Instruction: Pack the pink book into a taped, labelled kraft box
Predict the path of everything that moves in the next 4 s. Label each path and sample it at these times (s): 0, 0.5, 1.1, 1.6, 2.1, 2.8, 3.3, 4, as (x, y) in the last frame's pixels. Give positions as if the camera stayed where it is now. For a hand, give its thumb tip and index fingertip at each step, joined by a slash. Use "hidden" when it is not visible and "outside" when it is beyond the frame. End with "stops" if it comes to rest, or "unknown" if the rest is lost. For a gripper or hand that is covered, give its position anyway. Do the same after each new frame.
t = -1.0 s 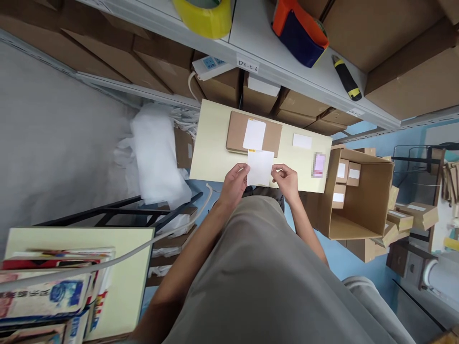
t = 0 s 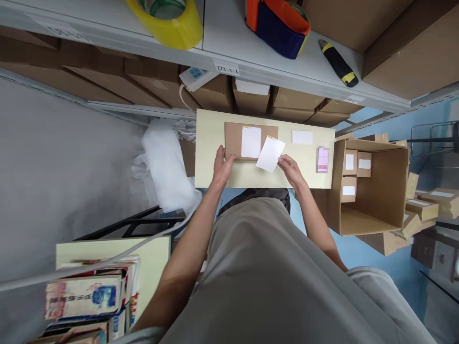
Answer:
white shipping label: (270, 154) (268, 172) (259, 177) (257, 160) stops
small taped kraft box: (251, 141) (255, 159) stops
left hand: (237, 156)/(222, 144) (248, 172)/(245, 169) (253, 174)/(248, 176) (247, 158)/(248, 161) (246, 156)/(248, 159) stops
right hand: (278, 158)/(279, 162) (274, 175)/(275, 180) (266, 177)/(268, 180) (263, 159)/(266, 164) (264, 156)/(265, 161) stops

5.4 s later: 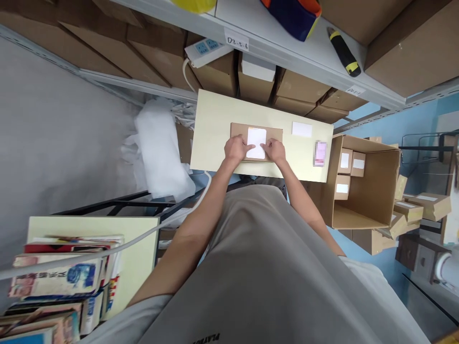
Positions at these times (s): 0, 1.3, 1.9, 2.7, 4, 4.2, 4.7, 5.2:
white shipping label: (256, 143) (255, 145) (259, 159) (272, 149) (376, 197) (370, 193) (359, 191) (348, 192)
small taped kraft box: (256, 142) (255, 145) (260, 152) (270, 161) (382, 197) (375, 192) (361, 191) (350, 192)
left hand: (255, 149)/(247, 146) (237, 167)/(222, 151) (235, 155)/(231, 150) (251, 160)/(242, 153) (367, 184)/(367, 183) (363, 182)/(364, 180) (349, 181)/(348, 179) (336, 196)/(334, 194)
right hand: (261, 146)/(266, 148) (267, 165)/(281, 156) (280, 155)/(288, 149) unknown

